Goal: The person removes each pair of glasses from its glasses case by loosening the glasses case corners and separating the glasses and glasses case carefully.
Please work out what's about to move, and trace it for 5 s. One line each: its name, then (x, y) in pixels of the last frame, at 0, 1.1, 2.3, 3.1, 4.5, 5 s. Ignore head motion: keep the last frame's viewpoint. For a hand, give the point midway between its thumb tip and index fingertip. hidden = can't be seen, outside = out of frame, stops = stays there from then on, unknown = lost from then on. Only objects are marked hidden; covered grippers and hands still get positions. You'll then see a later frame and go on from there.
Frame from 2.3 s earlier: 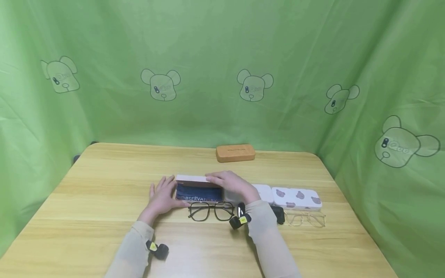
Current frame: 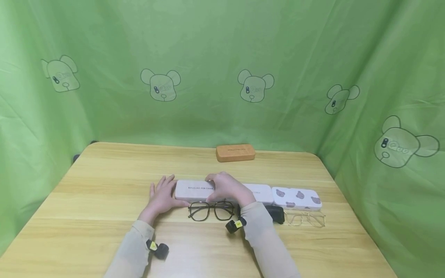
right hand: (217, 190) (220, 188) (246, 161) (257, 143) (257, 151) (256, 151)

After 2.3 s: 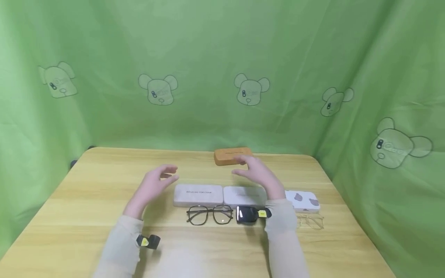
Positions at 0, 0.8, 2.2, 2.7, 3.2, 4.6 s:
orange glasses case: (232, 156) (232, 156) (232, 156) (232, 156) (232, 158) (224, 150)
left hand: (189, 171) (210, 148) (230, 153) (229, 157) (229, 158) (221, 150)
right hand: (244, 164) (255, 145) (255, 154) (254, 154) (255, 155) (249, 149)

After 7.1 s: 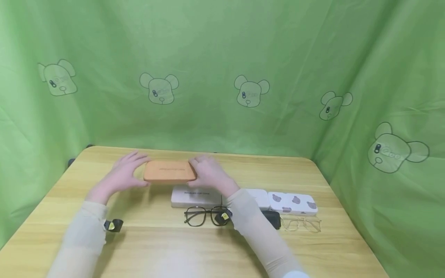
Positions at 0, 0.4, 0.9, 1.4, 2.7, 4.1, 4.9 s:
orange glasses case: (170, 171) (160, 176) (149, 180) (143, 186) (144, 193) stops
left hand: (163, 170) (154, 174) (144, 178) (139, 184) (141, 191) (138, 176) (142, 192)
right hand: (200, 172) (192, 176) (181, 181) (175, 187) (175, 194) (160, 181) (162, 188)

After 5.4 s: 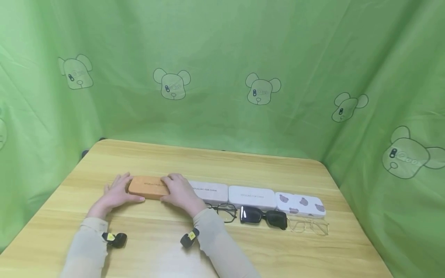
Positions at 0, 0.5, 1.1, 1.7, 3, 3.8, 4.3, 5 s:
right hand: (173, 187) (173, 187) (172, 186) (173, 182) (173, 178) (175, 173) stops

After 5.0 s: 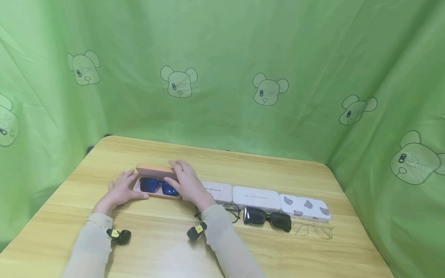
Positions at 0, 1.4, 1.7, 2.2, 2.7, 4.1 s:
right hand: (179, 168) (170, 180) stops

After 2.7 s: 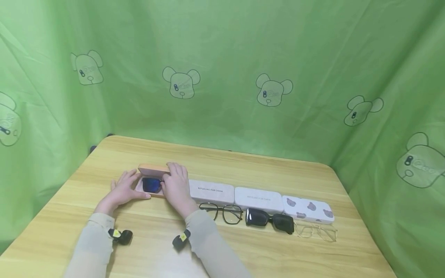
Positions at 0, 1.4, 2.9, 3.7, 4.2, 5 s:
blue-lens sunglasses: (160, 185) (158, 182) (158, 189) (158, 198) (160, 204) (162, 207)
right hand: (175, 180) (173, 179) (173, 186) (174, 194) (175, 200) (177, 203)

